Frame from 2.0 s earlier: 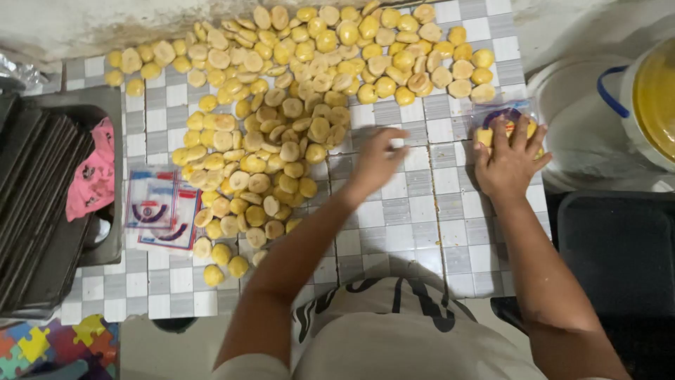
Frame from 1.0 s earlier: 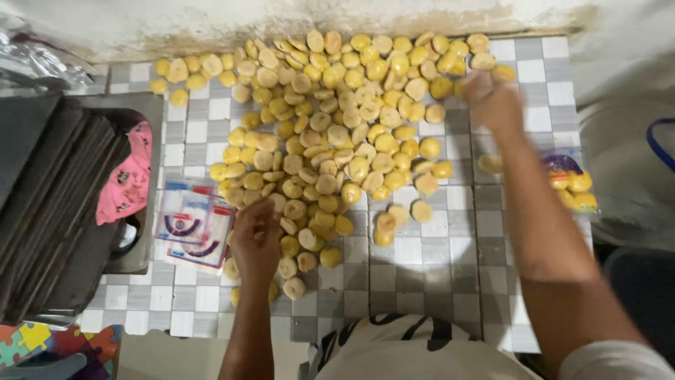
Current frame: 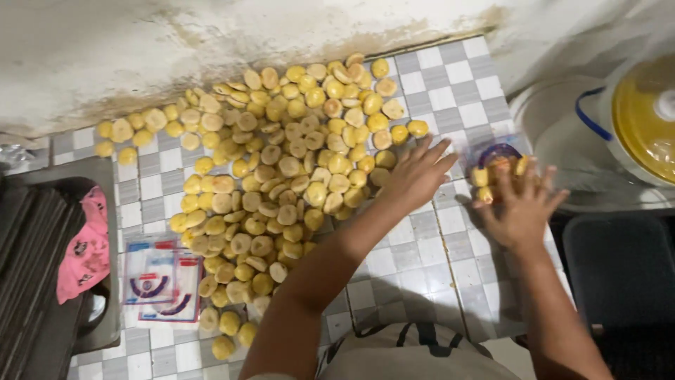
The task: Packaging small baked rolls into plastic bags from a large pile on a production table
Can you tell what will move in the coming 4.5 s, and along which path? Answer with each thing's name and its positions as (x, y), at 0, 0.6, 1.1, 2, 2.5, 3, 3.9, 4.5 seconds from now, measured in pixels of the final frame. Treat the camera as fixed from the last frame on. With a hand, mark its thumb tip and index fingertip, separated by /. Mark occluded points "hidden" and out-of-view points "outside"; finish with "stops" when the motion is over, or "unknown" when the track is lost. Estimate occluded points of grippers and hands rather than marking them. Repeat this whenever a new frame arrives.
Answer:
printed plastic bag of six rolls: (497, 169) (486, 127) (476, 105) (477, 128) stops
stack of empty printed plastic bags: (162, 279) (162, 279) (162, 279) (162, 279) (162, 279) (162, 279) (173, 288) (170, 285)
left hand: (446, 178)/(457, 157) (429, 195)/(435, 175) (404, 168)/(406, 143) unknown
right hand: (480, 205)/(499, 166) (454, 161)/(474, 126) (461, 143)/(493, 98) outside unknown

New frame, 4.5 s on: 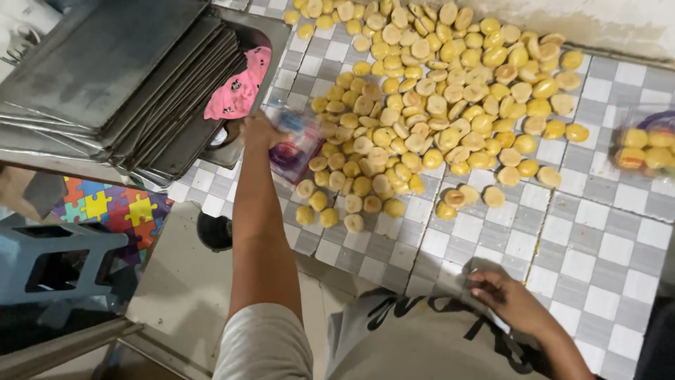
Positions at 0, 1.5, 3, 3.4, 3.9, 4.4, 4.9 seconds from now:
stack of empty printed plastic bags: (292, 142) (443, 250) (473, 265) (479, 273) stops
clear printed plastic bag: hidden hidden (475, 261) (482, 268) stops
small round yellow roll: (493, 196) (493, 196) (494, 200) (525, 247) (517, 261) (523, 257) (522, 250)
left hand: (293, 138)/(256, 110) (462, 233)/(473, 219) (456, 241)/(456, 227) (465, 242)/(463, 220) (476, 233)/(480, 230) (479, 248)/(483, 244) (481, 243)/(486, 241)
right hand: (473, 291)/(467, 280) (453, 260)/(473, 216) (487, 206)/(496, 194) (518, 257)/(518, 231) (501, 258)/(514, 242) (504, 254)/(515, 237) (498, 252)/(505, 238)

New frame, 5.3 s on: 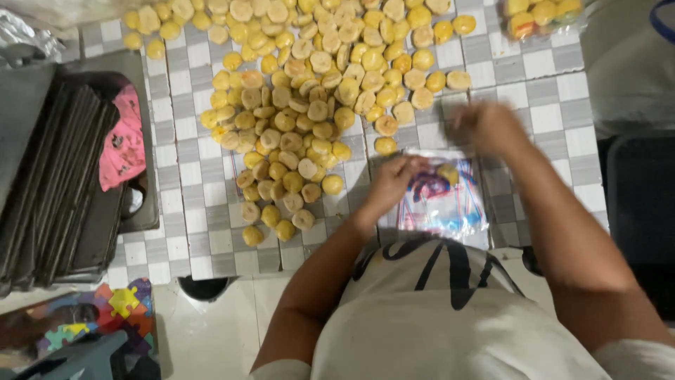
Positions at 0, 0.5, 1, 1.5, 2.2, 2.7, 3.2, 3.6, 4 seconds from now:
clear printed plastic bag: (441, 194) (439, 192) (438, 196) (433, 197) (429, 198) (429, 199) (431, 198) (434, 198) (427, 199)
small round yellow roll: (447, 174) (447, 174) (447, 174) (447, 174) (447, 174) (447, 174) (447, 174) (447, 174) (430, 200)
small round yellow roll: (458, 80) (447, 115) (434, 154) (421, 191) (421, 191) (421, 191) (421, 191) (421, 191) hidden
small round yellow roll: (386, 126) (386, 126) (386, 126) (386, 126) (382, 129) (382, 130) (395, 129) (428, 160) (415, 205)
left hand: (418, 163)/(429, 164) (413, 157)/(426, 157) (406, 158)/(417, 155) (408, 160)/(420, 161) (411, 157)/(420, 164) (409, 159)/(421, 162) (406, 161)/(419, 160) (406, 162)/(417, 167) (401, 164)/(411, 155)
right hand: (455, 132)/(449, 127) (448, 126)/(444, 111) (442, 160)/(435, 144) (400, 135)/(396, 123) (392, 138)/(387, 132) (387, 136)/(389, 131) (398, 140)/(394, 125) (436, 164)/(430, 151) (412, 167)/(411, 159)

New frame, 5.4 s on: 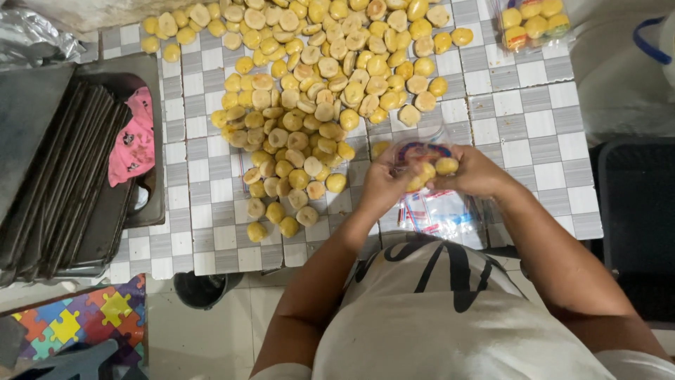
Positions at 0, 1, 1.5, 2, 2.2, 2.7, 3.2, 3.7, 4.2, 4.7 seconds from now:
clear printed plastic bag: (424, 163) (446, 167) (447, 177) (442, 173) (444, 173) (446, 183) (438, 183) (442, 181) (439, 182) (436, 180)
small round yellow roll: (446, 166) (479, 180) (471, 190) stops
small round yellow roll: (425, 171) (451, 181) (443, 193) stops
small round yellow roll: (438, 87) (438, 87) (442, 89) (457, 99) (456, 134) (455, 177) stops
small round yellow roll: (380, 149) (380, 149) (380, 149) (380, 149) (380, 149) (386, 151) (448, 129) (435, 175) stops
small round yellow roll: (409, 115) (409, 115) (409, 115) (409, 115) (409, 115) (409, 115) (409, 115) (408, 119) (433, 138) (445, 136)
left hand: (427, 166)/(418, 151) (437, 170)/(433, 168) (433, 179)/(431, 174) (432, 168)/(426, 167) (432, 166)/(429, 163) (424, 162)/(432, 165) (419, 162)/(429, 156) (427, 163)/(432, 154) (424, 188)/(420, 146) (424, 185)/(414, 147)
right hand: (426, 191)/(425, 167) (453, 164)/(450, 166) (450, 99)/(446, 84) (456, 114)/(452, 95) (459, 137)/(448, 130) (387, 145)/(377, 139) (452, 134)/(443, 120) (412, 132)/(402, 117) (437, 132)/(432, 131) (450, 133)/(440, 129)

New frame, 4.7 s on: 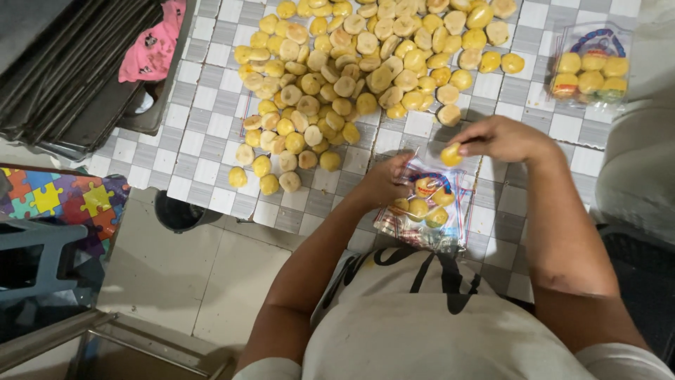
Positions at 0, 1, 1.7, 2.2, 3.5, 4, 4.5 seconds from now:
clear printed plastic bag: (425, 194) (424, 195) (482, 157) (595, 66) (599, 63) (606, 61) (609, 60)
small round yellow roll: (436, 216) (436, 212) (519, 166) hidden hidden hidden hidden
small round yellow roll: (417, 209) (414, 210) (488, 171) hidden hidden hidden hidden
small round yellow roll: (442, 196) (438, 193) (507, 151) hidden hidden hidden hidden
small round yellow roll: (425, 187) (418, 188) (484, 151) hidden hidden hidden hidden
left hand: (411, 195)/(418, 154) (410, 164)/(414, 161) (471, 127)/(466, 122) (590, 35)/(575, 43) (600, 58)/(588, 60) (609, 56)/(593, 57) (449, 164)/(444, 143)
right hand: (456, 154)/(449, 146) (433, 178)/(439, 169) (499, 130)/(496, 136) (648, 27)/(644, 41) (656, 38)/(652, 47) (663, 36)/(651, 50) (523, 104)/(530, 85)

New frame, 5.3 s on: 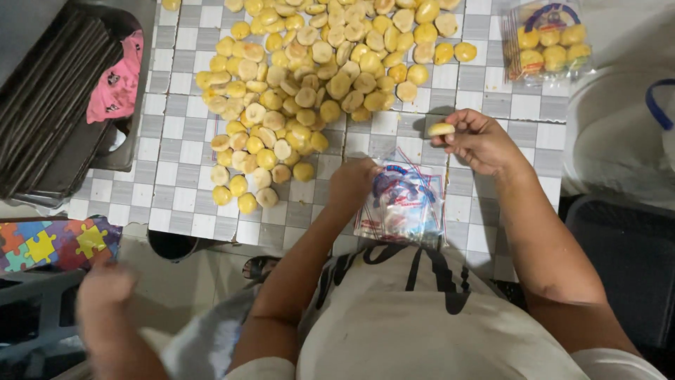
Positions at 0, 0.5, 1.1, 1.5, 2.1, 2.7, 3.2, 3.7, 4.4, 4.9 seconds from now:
clear printed plastic bag: (403, 197) (406, 202) (398, 203) (398, 199) (399, 199) (396, 198) (397, 200) (394, 201) (397, 195) (384, 166)
small round yellow roll: (441, 130) (411, 159) (400, 186) (406, 194) (406, 194) (406, 194) (406, 194) (406, 194) (402, 186) (407, 171)
small round yellow roll: hidden hidden hidden hidden hidden (385, 100) (384, 144) (390, 165) hidden hidden
small round yellow roll: hidden hidden hidden hidden hidden (378, 110) (397, 159) (381, 200) (383, 198) (388, 181)
left hand: (380, 170)/(376, 175) (400, 183)/(391, 165) (381, 178)/(383, 166) (376, 166)/(380, 160) (376, 163)/(384, 164) (375, 159)/(380, 160) (372, 159)/(379, 158) (372, 162)/(381, 162) (377, 165)/(380, 156) (372, 155)/(372, 145)
right hand: (446, 138)/(445, 122) (415, 168)/(410, 152) (406, 188)/(404, 174) (409, 108)/(408, 88) (395, 137)/(393, 132) (389, 110)/(377, 95) (405, 164)/(398, 154) (397, 166)/(379, 154) (393, 148)/(391, 112) (389, 162)/(393, 174)

